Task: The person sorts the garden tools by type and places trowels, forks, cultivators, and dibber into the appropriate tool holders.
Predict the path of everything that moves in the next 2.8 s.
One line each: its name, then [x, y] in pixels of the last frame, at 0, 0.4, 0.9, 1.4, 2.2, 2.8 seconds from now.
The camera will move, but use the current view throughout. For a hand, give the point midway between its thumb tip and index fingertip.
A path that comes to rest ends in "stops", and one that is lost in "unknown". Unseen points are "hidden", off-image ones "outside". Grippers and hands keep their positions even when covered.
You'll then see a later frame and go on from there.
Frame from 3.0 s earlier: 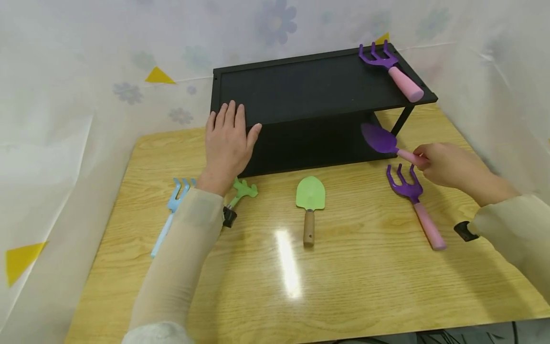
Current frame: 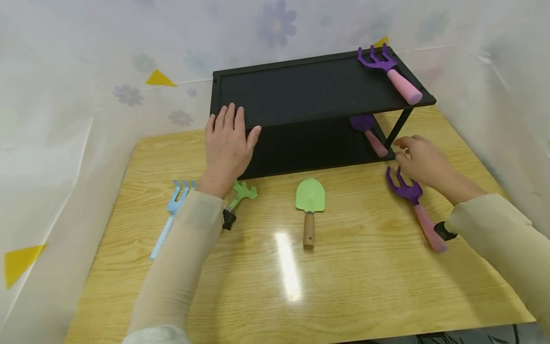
purple cultivator with pink handle: [418, 205] [418, 205] [418, 205] [417, 205] [420, 199] [436, 186]
right hand: [398, 148] [418, 162] [419, 185] [413, 204] [422, 208] [438, 195]

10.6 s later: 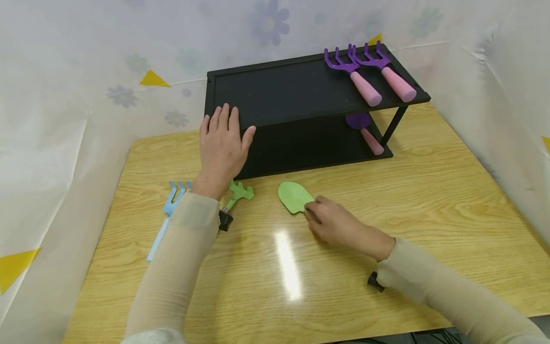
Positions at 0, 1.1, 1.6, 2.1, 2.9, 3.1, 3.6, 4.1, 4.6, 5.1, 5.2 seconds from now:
green trowel with wooden handle: [307, 211] [343, 163] [346, 149] [341, 142] [337, 139] stops
right hand: [309, 214] [344, 169] [351, 159] [347, 151] [340, 142] [339, 143] [342, 142] [356, 141] [381, 121] [397, 80] [394, 79]

